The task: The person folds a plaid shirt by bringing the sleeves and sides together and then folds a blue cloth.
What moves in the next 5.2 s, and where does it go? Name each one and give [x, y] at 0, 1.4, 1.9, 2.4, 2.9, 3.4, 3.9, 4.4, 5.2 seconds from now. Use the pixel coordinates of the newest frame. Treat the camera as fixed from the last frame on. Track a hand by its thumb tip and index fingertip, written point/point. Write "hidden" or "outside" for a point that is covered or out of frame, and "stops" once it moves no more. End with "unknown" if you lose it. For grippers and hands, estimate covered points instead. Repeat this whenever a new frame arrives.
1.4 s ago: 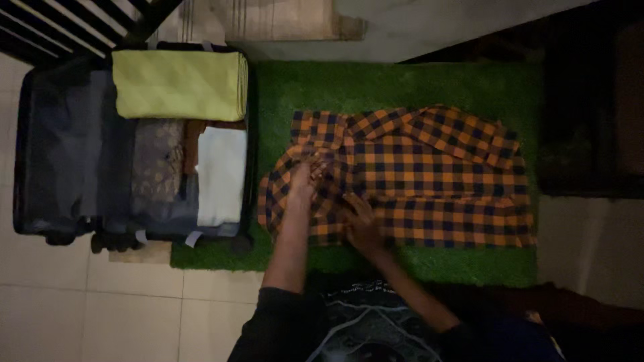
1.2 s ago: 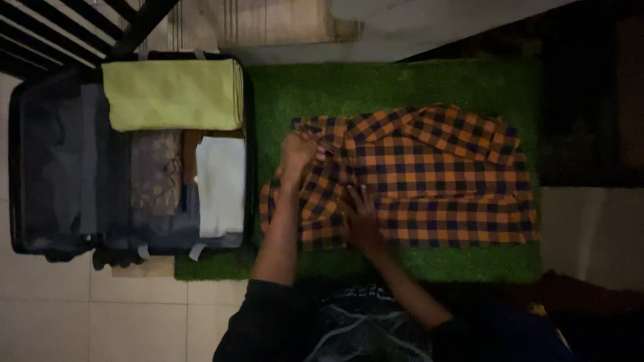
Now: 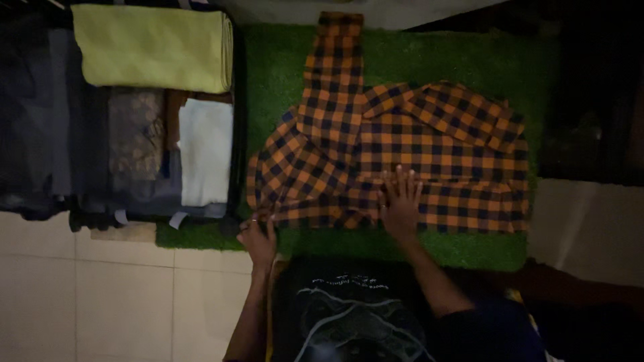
orange and navy plaid shirt: [390, 159] [347, 157] [345, 150] [345, 150] [339, 150] [345, 165] [341, 149] [338, 145] [338, 162]
left hand: [272, 218]/[262, 214] [281, 180]/[268, 165] [283, 176]/[271, 160] [280, 173]/[268, 157] [287, 174]/[275, 156] [284, 182]/[269, 166] [271, 185]/[251, 172] [302, 118]/[282, 101] [266, 187]/[247, 174]
right hand: [379, 192]/[386, 171] [317, 70]/[320, 60] [322, 47]/[314, 38] [362, 49]/[357, 42] [286, 132]/[278, 117] [298, 125]/[293, 103] [313, 92]/[312, 68] [308, 91]/[305, 65] [353, 53]/[362, 41]

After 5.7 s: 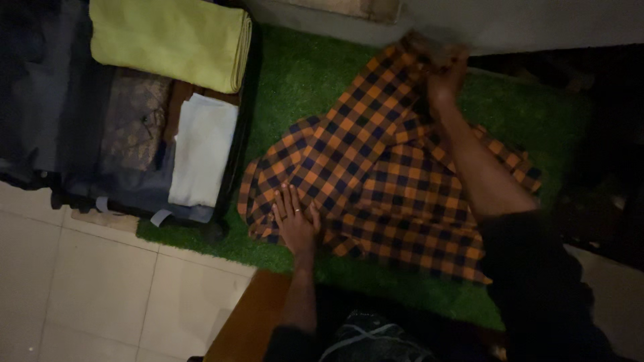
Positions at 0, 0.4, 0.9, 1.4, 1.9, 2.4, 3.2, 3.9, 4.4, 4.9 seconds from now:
orange and navy plaid shirt: [388, 183] [388, 202] [413, 215] [446, 215] [455, 211] [446, 182] [443, 165] [450, 165] [458, 172] [449, 179]
left hand: [309, 202]/[290, 185] [313, 211]/[292, 197] [331, 211]/[365, 206] [351, 216]/[377, 210] [375, 223]/[388, 217] [361, 206]/[370, 195] [352, 203]/[351, 195] [349, 196]/[349, 206] [372, 203]/[365, 201] [455, 210]/[451, 186]
right hand: [430, 66]/[444, 49] [414, 98]/[407, 90] [499, 306]/[490, 297] [525, 304]/[512, 287] [537, 266]/[541, 257] [544, 227]/[544, 215] [556, 213]/[562, 201] [558, 218]/[566, 208] [555, 227]/[569, 210] [488, 228]/[502, 205]

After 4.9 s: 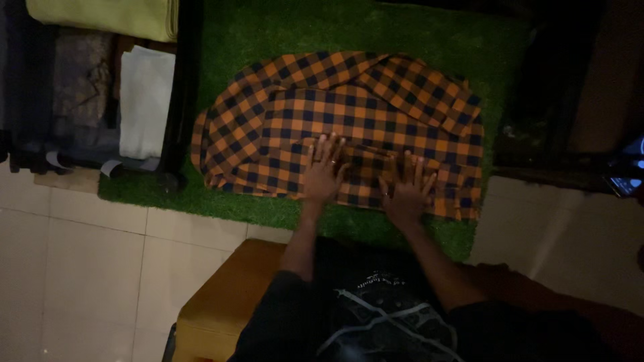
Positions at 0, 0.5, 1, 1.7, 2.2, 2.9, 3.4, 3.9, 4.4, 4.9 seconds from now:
orange and navy plaid shirt: [342, 131] [340, 128] [339, 128] [350, 126] [363, 127] [362, 133] [349, 135] [351, 142] [379, 141] [384, 135]
left hand: [348, 162]/[342, 137] [297, 152]/[290, 129] [266, 162]/[261, 138] [131, 272]/[155, 251] unknown
right hand: [381, 180]/[394, 157] [379, 175]/[392, 154] [378, 174]/[388, 153] [380, 172]/[389, 159] [384, 176]/[386, 165] [313, 184]/[318, 159] [376, 184]/[386, 164] [378, 180]/[383, 164] [429, 198]/[439, 177] [409, 192]/[407, 173]

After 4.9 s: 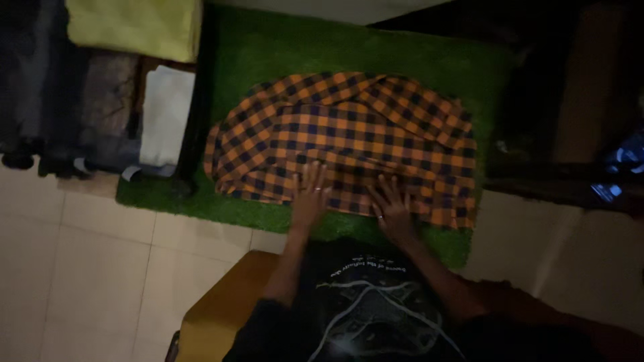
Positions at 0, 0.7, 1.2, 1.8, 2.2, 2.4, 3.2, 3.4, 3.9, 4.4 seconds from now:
orange and navy plaid shirt: [344, 148] [321, 149] [320, 148] [322, 138] [311, 144] [305, 149] [300, 146] [299, 151] [306, 161] [300, 148]
left hand: [326, 188]/[322, 166] [254, 164]/[243, 141] [257, 150]/[249, 124] [242, 112]/[238, 99] [318, 90]/[322, 81] [339, 87]/[345, 63] [241, 31]/[232, 6] [210, 47]/[200, 37] [223, 88]/[216, 103] [157, 109]/[171, 100]
right hand: [375, 204]/[372, 185] [301, 184]/[303, 170] [279, 179]/[284, 161] [273, 175]/[277, 156] [264, 190]/[267, 172] [260, 208]/[262, 191] [261, 197]/[264, 174] [272, 191]/[271, 168] [389, 119]/[394, 90] [408, 111]/[406, 100]

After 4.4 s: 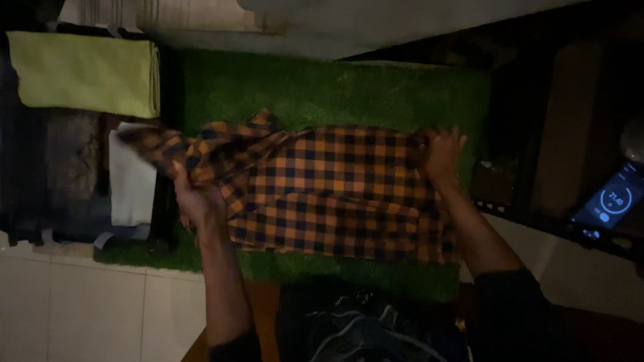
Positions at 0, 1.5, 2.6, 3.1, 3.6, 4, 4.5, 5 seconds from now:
orange and navy plaid shirt: [322, 191] [337, 169] [330, 182] [331, 187] [332, 183] [330, 178] [332, 183] [334, 183]
left hand: [172, 164]/[183, 150] [253, 296]/[266, 272] [273, 275]/[276, 275] [264, 283]/[262, 298] [282, 227]/[275, 228] [259, 258]/[257, 258] [258, 229]/[256, 228] [252, 200]/[235, 206]
right hand: [424, 146]/[421, 135] [439, 164]/[434, 152] [307, 242]/[313, 213] [291, 254]/[282, 240] [302, 277]/[286, 276] [303, 214]/[290, 199] [295, 212]/[289, 188] [293, 212]/[290, 188]

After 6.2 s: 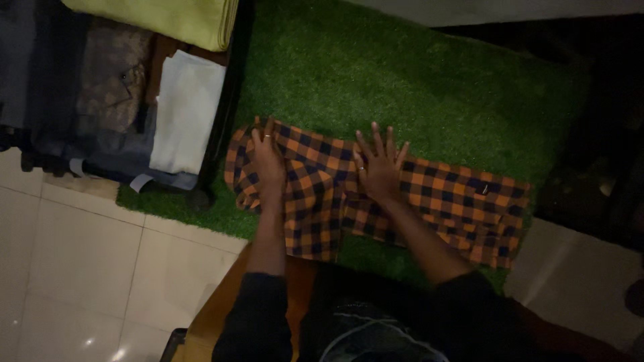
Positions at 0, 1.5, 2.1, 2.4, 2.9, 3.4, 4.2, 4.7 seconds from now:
orange and navy plaid shirt: [372, 199] [394, 206] [381, 208] [388, 209] [393, 207] [394, 205] [388, 209] [400, 208]
left hand: [268, 140]/[271, 117] [306, 138]/[297, 112] [367, 178]/[366, 157] [378, 182]/[377, 159] [382, 182]/[379, 159] [382, 182]/[379, 160] [443, 191]/[443, 166] [439, 188]/[435, 159]
right hand: [355, 154]/[359, 131] [464, 187]/[481, 162] [376, 185]/[378, 163] [385, 181]/[388, 157] [469, 186]/[485, 165] [503, 192]/[522, 175] [462, 200]/[476, 183] [473, 190]/[495, 173]

